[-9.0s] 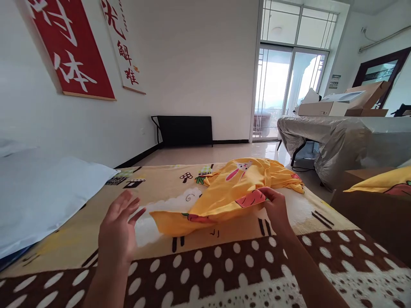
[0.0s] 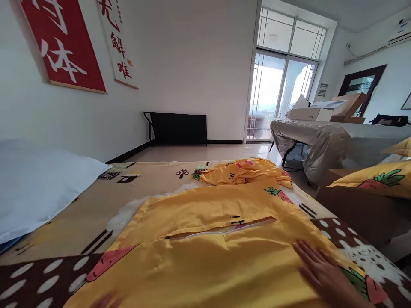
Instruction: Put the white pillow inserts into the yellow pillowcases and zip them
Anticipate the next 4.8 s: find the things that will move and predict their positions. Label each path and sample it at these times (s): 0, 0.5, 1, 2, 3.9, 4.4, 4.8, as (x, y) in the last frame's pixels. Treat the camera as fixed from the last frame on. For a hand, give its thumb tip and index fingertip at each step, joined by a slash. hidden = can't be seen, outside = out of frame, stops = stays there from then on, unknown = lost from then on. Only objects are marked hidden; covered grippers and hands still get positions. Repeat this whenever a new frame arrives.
right hand: (300, 268)/(291, 245) (237, 275)/(226, 250) (284, 244)/(279, 227) (282, 250)/(281, 231) (280, 235)/(277, 215) (238, 200)/(237, 193) (270, 190)/(269, 183)

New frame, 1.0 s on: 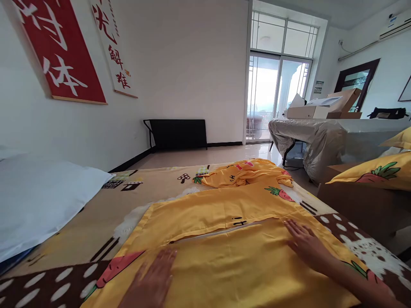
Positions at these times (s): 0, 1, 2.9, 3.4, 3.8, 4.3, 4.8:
left hand: (168, 278)/(178, 258) (176, 291)/(182, 266) (166, 272)/(169, 251) (199, 206)/(195, 200) (172, 205)/(175, 200) (223, 204)/(223, 197) unknown
right hand: (286, 242)/(281, 226) (284, 248)/(283, 230) (280, 233)/(277, 214) (239, 201)/(238, 195) (271, 190)/(269, 182) (229, 202)/(227, 195) (274, 198)/(275, 191)

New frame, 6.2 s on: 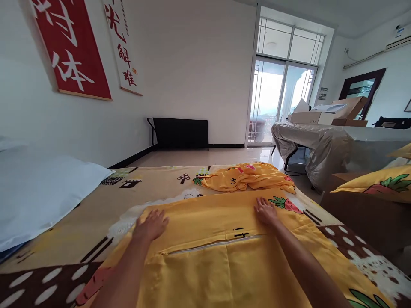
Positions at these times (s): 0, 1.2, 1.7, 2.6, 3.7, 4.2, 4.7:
right hand: (255, 208)/(256, 200) (263, 203)/(264, 195) (266, 205)/(267, 197) (292, 236)/(287, 223) (329, 297)/(323, 263) outside/(234, 281) (307, 281)/(297, 252)

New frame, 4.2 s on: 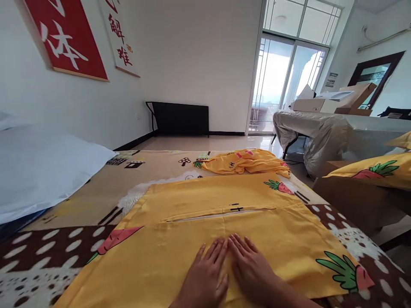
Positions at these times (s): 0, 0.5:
left hand: (227, 274)/(231, 244) (119, 286)/(132, 255)
right hand: (236, 265)/(227, 240) (288, 243)/(282, 223)

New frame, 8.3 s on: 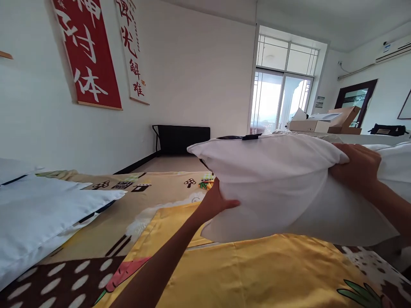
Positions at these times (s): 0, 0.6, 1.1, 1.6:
white pillow insert: (295, 190) (277, 212) stops
left hand: (236, 203)/(223, 176) (228, 221)/(222, 200) (223, 222)/(214, 199) (203, 213)/(203, 217)
right hand: (332, 159)/(323, 152) (259, 172)/(251, 159) (213, 166)/(220, 169) (207, 205)/(200, 212)

